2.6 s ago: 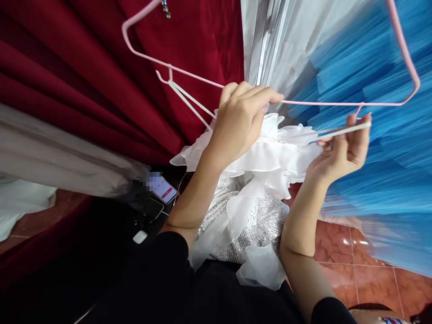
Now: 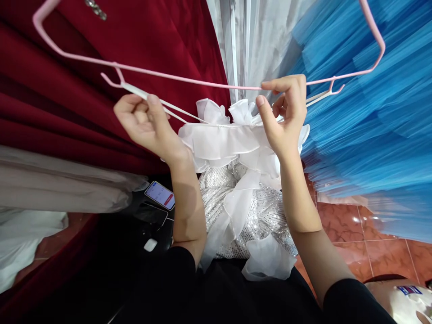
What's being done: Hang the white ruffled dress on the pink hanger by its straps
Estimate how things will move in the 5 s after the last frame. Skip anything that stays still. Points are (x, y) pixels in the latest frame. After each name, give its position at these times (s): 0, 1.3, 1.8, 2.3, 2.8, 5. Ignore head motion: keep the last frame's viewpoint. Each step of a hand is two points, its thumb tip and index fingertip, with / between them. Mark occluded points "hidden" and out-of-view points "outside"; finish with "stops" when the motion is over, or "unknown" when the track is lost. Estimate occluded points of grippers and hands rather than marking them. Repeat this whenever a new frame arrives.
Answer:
pink plastic hanger: (226, 86) (218, 96) (219, 91) (225, 94) (217, 94) (230, 85)
right hand: (261, 96)/(262, 88) (256, 92)/(259, 94) (254, 93)/(256, 94) (300, 108)/(300, 110) (350, 87)/(355, 73) (266, 80)/(274, 95)

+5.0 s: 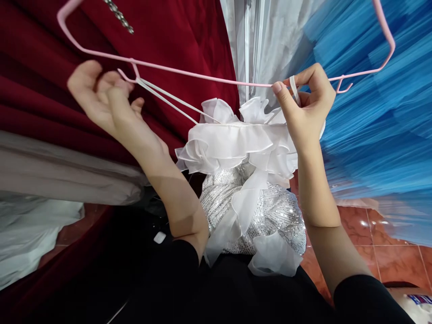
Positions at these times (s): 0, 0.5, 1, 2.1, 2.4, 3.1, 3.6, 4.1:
pink plastic hanger: (243, 84) (256, 92) (272, 86) (253, 90) (249, 89) (243, 88) (240, 88) (240, 91)
white ruffled sequin dress: (246, 184) (250, 187) (258, 183) (251, 188) (248, 186) (241, 181) (249, 184) (255, 186)
left hand: (115, 94)/(91, 71) (254, 98)/(269, 94) (265, 88)/(281, 89) (215, 82)/(225, 80) unknown
right hand: (280, 79)/(286, 94) (282, 93)/(283, 93) (385, 107)/(406, 90) (265, 108)/(261, 88) (258, 100)/(259, 85) (255, 86)/(265, 87) (252, 91)/(259, 89) (315, 105)/(347, 88)

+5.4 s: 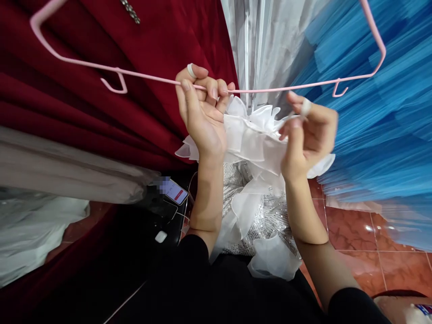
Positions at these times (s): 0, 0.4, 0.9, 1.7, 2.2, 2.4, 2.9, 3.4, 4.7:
pink plastic hanger: (238, 91) (232, 92) (226, 91) (225, 94) (236, 91) (251, 89) (259, 86) (259, 89) (256, 88)
white ruffled sequin dress: (253, 184) (249, 184) (245, 185) (244, 186) (247, 187) (247, 187) (253, 187) (257, 186) (246, 187)
left hand: (184, 78)/(201, 76) (188, 99)/(186, 84) (118, 105)/(97, 85) (140, 92)/(152, 94) unknown
right hand: (301, 119)/(299, 109) (276, 93)/(266, 96) (277, 90)/(271, 94) (284, 88)/(276, 93) (277, 92)/(272, 95) (275, 93)/(270, 94) (350, 110)/(364, 92) (366, 93)/(376, 80) unknown

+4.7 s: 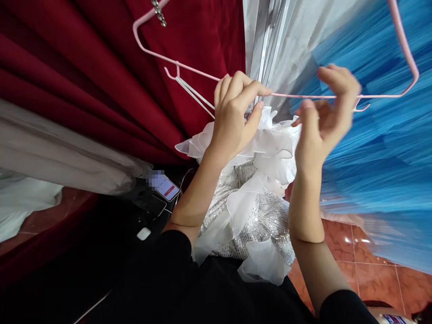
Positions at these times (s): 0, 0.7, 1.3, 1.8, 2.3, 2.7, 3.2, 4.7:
pink plastic hanger: (272, 95) (266, 92) (263, 95) (271, 96) (273, 96) (267, 97) (263, 96) (258, 100)
left hand: (269, 103)/(273, 97) (181, 96)/(164, 83) (184, 97)/(189, 95) (158, 108)/(153, 82) (179, 101)/(158, 68) (165, 94)/(162, 75) (184, 97)/(176, 87) (173, 117)/(171, 112)

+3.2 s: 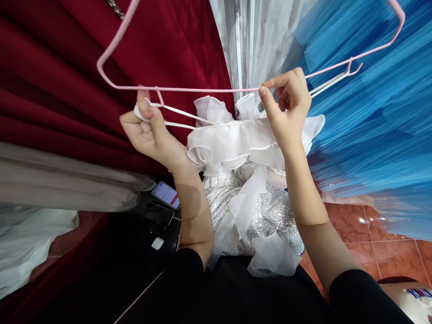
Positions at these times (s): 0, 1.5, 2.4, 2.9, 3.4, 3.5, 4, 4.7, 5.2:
pink plastic hanger: (240, 90) (235, 95) (234, 95) (232, 96) (226, 99) (220, 97) (227, 95) (228, 92) (225, 94)
white ruffled sequin dress: (248, 180) (248, 181) (246, 181) (246, 181) (246, 181) (246, 181) (248, 183) (253, 188) (253, 187)
left hand: (161, 106)/(151, 97) (153, 128)/(149, 124) (121, 113)/(103, 96) (110, 105)/(111, 96) (132, 101)/(128, 92) (149, 108)/(144, 97) (179, 80)/(200, 87) (180, 73)/(195, 90) (176, 74)/(191, 90)
right hand: (264, 90)/(263, 91) (257, 91)/(258, 94) (256, 95)/(257, 96) (255, 94)/(257, 97) (256, 97)/(258, 98) (254, 96)/(256, 97) (252, 97)/(250, 94) (323, 90)/(311, 100) (345, 85)/(340, 85)

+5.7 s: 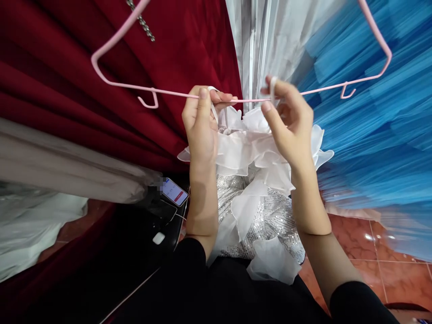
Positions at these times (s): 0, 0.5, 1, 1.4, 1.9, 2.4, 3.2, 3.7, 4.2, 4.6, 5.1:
pink plastic hanger: (248, 101) (256, 100) (256, 102) (261, 103) (261, 104) (264, 104) (256, 99) (254, 100) (250, 103) (247, 102) (244, 101)
white ruffled sequin dress: (253, 191) (246, 189) (251, 189) (251, 192) (256, 191) (257, 190) (250, 190) (250, 188) (249, 189) (245, 186) (251, 186)
left hand: (204, 86)/(219, 98) (165, 115)/(156, 101) (169, 112)/(163, 107) (248, 104)/(249, 100) (250, 103)/(255, 104) (255, 105)/(250, 108) (252, 103)/(245, 105) (195, 125)/(191, 120) (193, 123)/(194, 127) (119, 106)/(103, 83) (197, 104)/(208, 98)
right hand: (267, 105)/(269, 86) (272, 95)/(272, 87) (268, 99)/(270, 89) (274, 101)/(271, 87) (364, 124)/(376, 108) (381, 106)/(385, 95) (351, 101)/(358, 86) (261, 106)/(254, 96) (260, 105)/(255, 100) (260, 106)/(256, 101) (256, 104)/(253, 101)

